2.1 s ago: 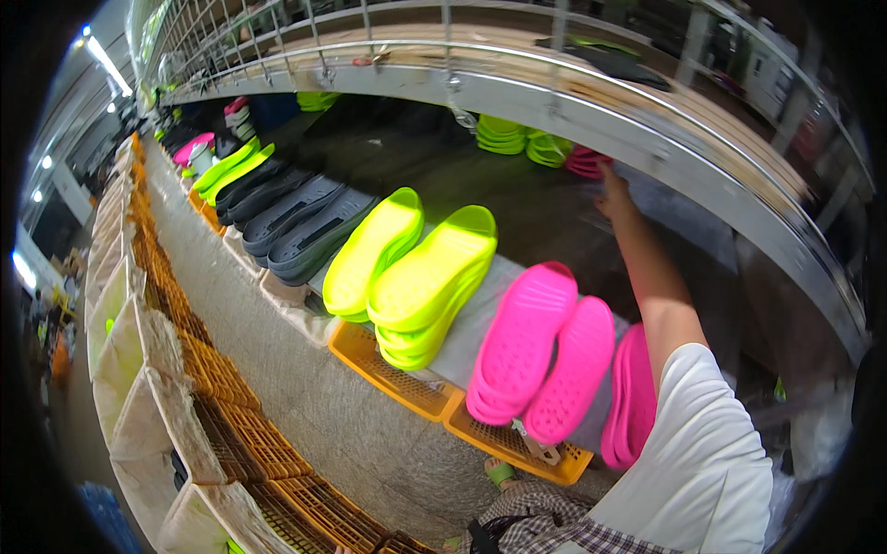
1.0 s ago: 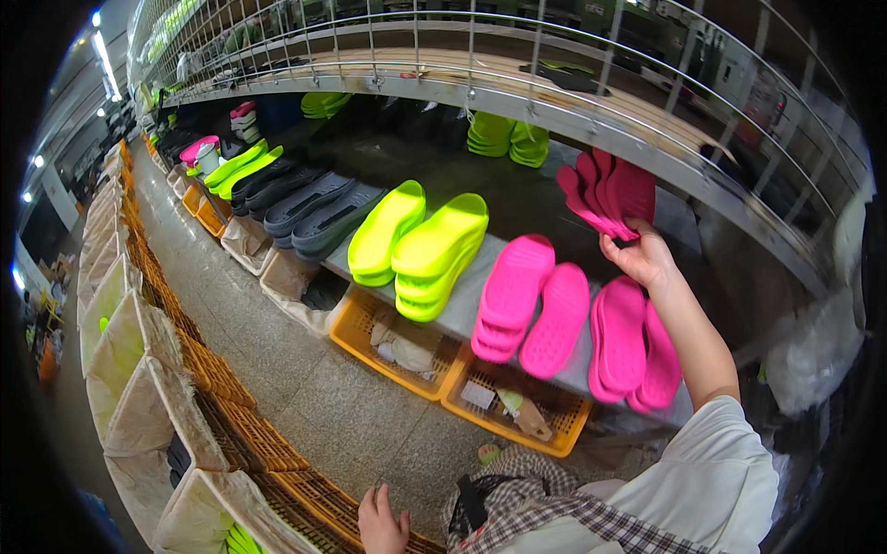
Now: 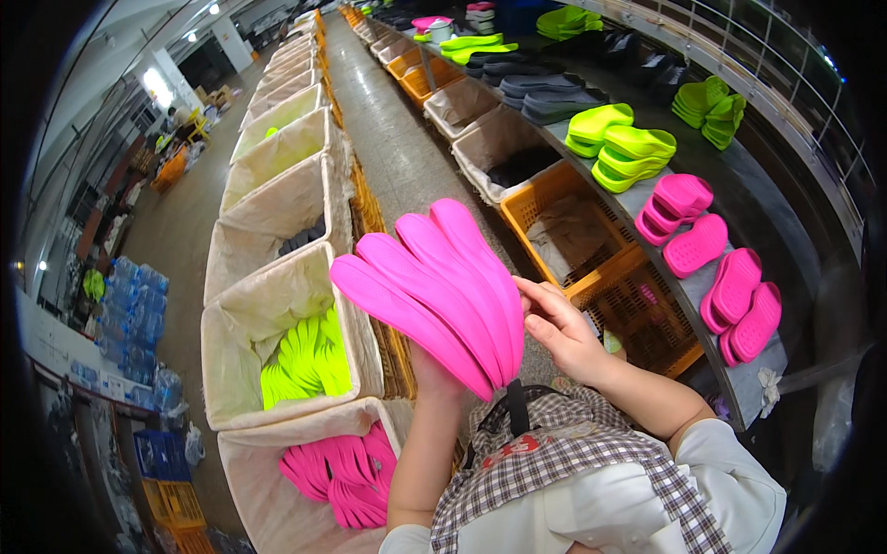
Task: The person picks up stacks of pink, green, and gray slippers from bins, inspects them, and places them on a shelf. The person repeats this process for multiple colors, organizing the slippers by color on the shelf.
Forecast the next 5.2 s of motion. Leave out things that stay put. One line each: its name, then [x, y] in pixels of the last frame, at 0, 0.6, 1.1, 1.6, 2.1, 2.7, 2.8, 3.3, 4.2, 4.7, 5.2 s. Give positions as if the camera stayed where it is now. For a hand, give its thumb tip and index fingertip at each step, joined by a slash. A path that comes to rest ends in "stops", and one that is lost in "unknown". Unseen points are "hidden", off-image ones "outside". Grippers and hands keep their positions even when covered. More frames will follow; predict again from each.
stack of pink slipper soles: [441, 298] [442, 313] [436, 314] [436, 317] [442, 323] [453, 326] [452, 326] [465, 326] [479, 355] [466, 351] [483, 348]
left hand: [405, 313]/[447, 280] [430, 328]/[459, 302] [442, 331]/[476, 303] [436, 333]/[465, 303] [420, 340]/[438, 309] [427, 355]/[443, 324] [431, 356]/[447, 326] [440, 357]/[451, 324] [423, 361]/[451, 329] [417, 370]/[445, 346] [475, 383]/[443, 344]
right hand: [524, 325]/[513, 279] [517, 338]/[504, 292] [519, 348]/[503, 306] [529, 343]/[512, 315] [530, 325]/[515, 290] [523, 345]/[516, 294] [523, 346]/[516, 294] [522, 360]/[512, 292] [535, 320]/[524, 297] [543, 321]/[521, 310] [542, 290]/[502, 290]

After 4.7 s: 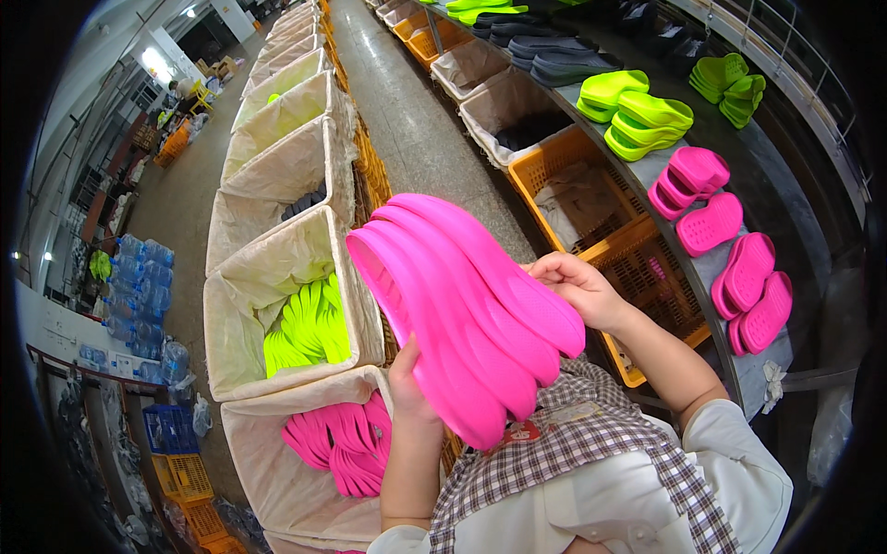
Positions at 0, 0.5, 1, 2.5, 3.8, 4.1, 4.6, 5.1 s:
stack of pink slipper soles: [464, 316] [482, 313] [529, 313] [546, 324] [520, 380] stops
left hand: [411, 335]/[442, 310] [472, 351]/[440, 308] [516, 369]/[500, 323] [562, 390]/[540, 339] [526, 438]/[492, 362] [523, 439]/[485, 363] stops
right hand: [547, 287]/[524, 274] [547, 253]/[504, 252] unknown

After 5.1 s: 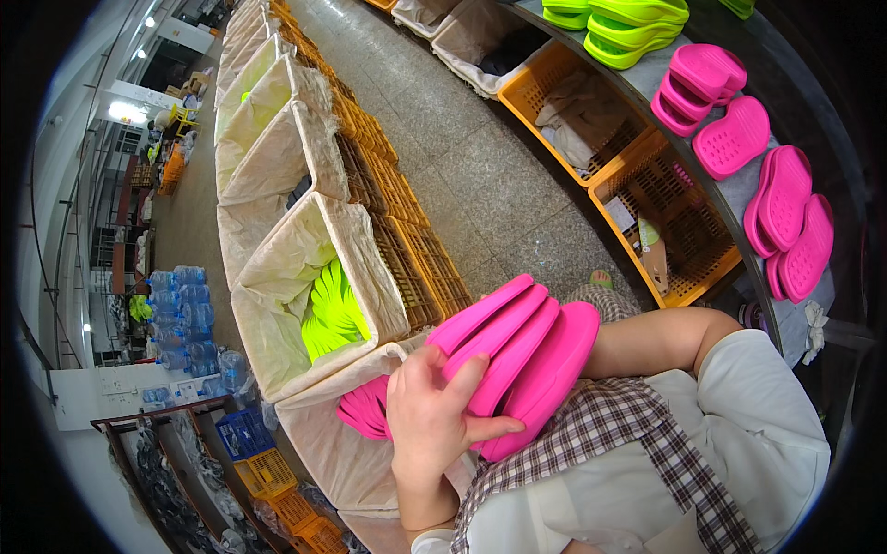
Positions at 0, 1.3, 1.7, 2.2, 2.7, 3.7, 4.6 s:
stack of pink slipper soles: [513, 360] [372, 362] [458, 329] [445, 349] [434, 361] [471, 366] [453, 345]
pink slipper sole: hidden [468, 283] [459, 326] [437, 347] [426, 360] [464, 363] [444, 343]
left hand: [521, 428]/[467, 358] [359, 378]/[319, 357] [447, 314]/[442, 289] [407, 336]/[417, 310] [389, 346]/[397, 322] [440, 335]/[455, 312] [408, 342]/[417, 317]
right hand: [498, 324]/[473, 347] [489, 288]/[469, 262] [471, 337]/[477, 308] [542, 359]/[544, 361] [534, 355]/[536, 354] [409, 323]/[412, 320] [553, 358]/[533, 357]

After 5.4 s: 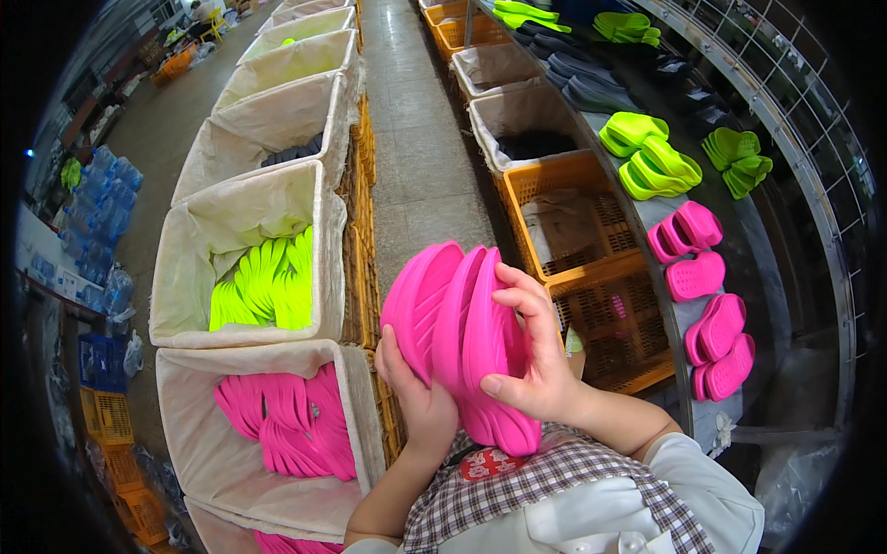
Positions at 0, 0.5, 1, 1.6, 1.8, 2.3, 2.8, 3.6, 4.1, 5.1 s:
stack of pink slipper soles: [455, 339] [474, 346] [478, 351] [479, 349] [479, 348] [480, 349] [481, 351] [481, 351] [468, 347] [444, 347]
pink slipper sole: [495, 349] [516, 357] [523, 362] [524, 360] [523, 359] [526, 360] [526, 363] [524, 362] [509, 361] [547, 325]
left hand: [439, 359]/[384, 327] [455, 369]/[415, 330] [458, 379]/[424, 342] [457, 379]/[428, 341] unknown
right hand: [475, 386]/[497, 294] [503, 391]/[516, 345] [515, 399]/[521, 356] [518, 398]/[527, 357] [517, 398]/[522, 355] [520, 400]/[527, 353] [520, 403]/[529, 358] [518, 391]/[523, 344] [510, 368]/[536, 308] [548, 323]/[531, 313]

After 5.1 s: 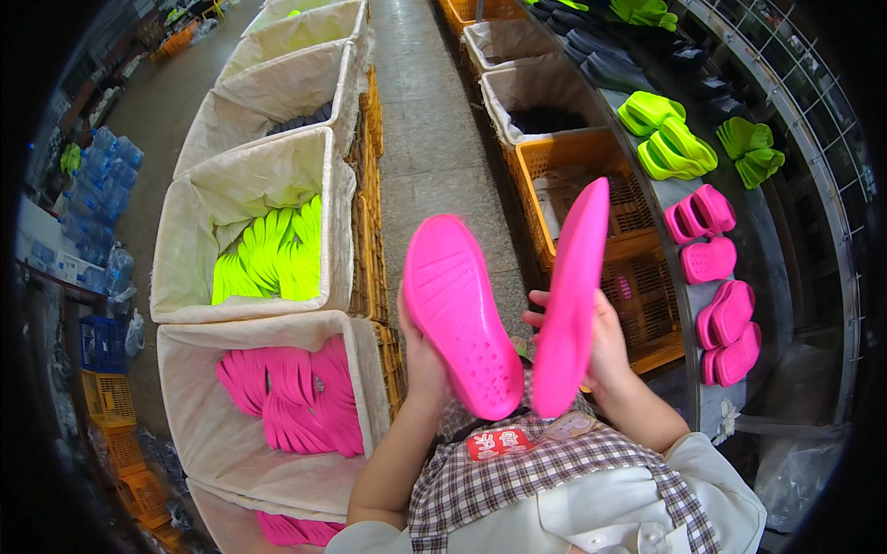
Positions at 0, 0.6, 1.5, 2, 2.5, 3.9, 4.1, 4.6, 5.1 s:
stack of pink slipper soles: [462, 319] [380, 326] [343, 181] [373, 55] [372, 9] [395, 29] [368, 54] [306, 155] [439, 193]
pink slipper sole: [571, 298] [501, 310] [502, 64] outside outside hidden hidden hidden hidden
left hand: [435, 313]/[415, 285] [352, 318]/[365, 301] [331, 159]/[352, 157] [379, 37]/[391, 45] outside/[394, 7] [394, 26]/[416, 25] [368, 52]/[392, 46] [310, 148]/[344, 132] [427, 185]/[440, 182]
right hand: [572, 295]/[554, 285] [512, 347]/[492, 314] [501, 86]/[501, 88] outside outside [500, 1]/outside [480, 32]/[462, 27] [424, 138]/[392, 135] [485, 176]/[474, 167]

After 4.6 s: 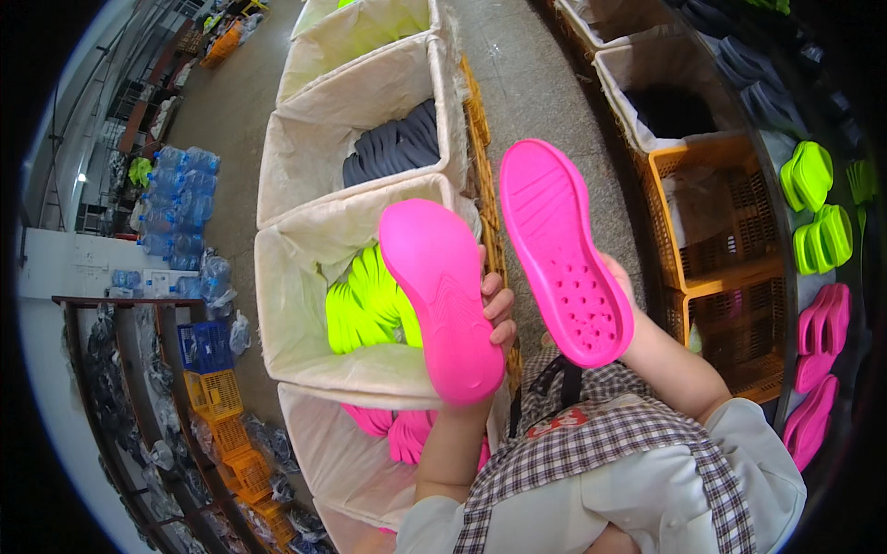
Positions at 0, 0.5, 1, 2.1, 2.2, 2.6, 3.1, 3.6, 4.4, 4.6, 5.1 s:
stack of pink slipper soles: [441, 298] [631, 341] [670, 359] [466, 519] [434, 520] [376, 518] [332, 446] [358, 440] [355, 434] [358, 431] [354, 445]
pink slipper sole: [836, 317] [836, 317] [820, 296] [519, 507] [487, 508] [433, 475] [357, 425] [380, 428] [382, 420] [383, 418] hidden
left hand: [445, 289]/[484, 250] [589, 309]/[598, 286] [641, 358]/[645, 341] [512, 489]/[470, 476] [483, 496]/[449, 487] [409, 498]/[377, 507] [342, 449]/[324, 446] [360, 432]/[340, 435] [378, 431]/[357, 439] [382, 429]/[361, 438] [411, 463]/[390, 461]
right hand: [587, 247]/[549, 250] [658, 327]/[645, 295] [847, 292]/[853, 288] [477, 501]/[475, 480] [437, 506]/[432, 472] [430, 491]/[417, 468] [364, 434]/[359, 429] [376, 426]/[376, 420] [387, 423]/[375, 418] [389, 422]/[377, 415] [435, 467]/[434, 461]

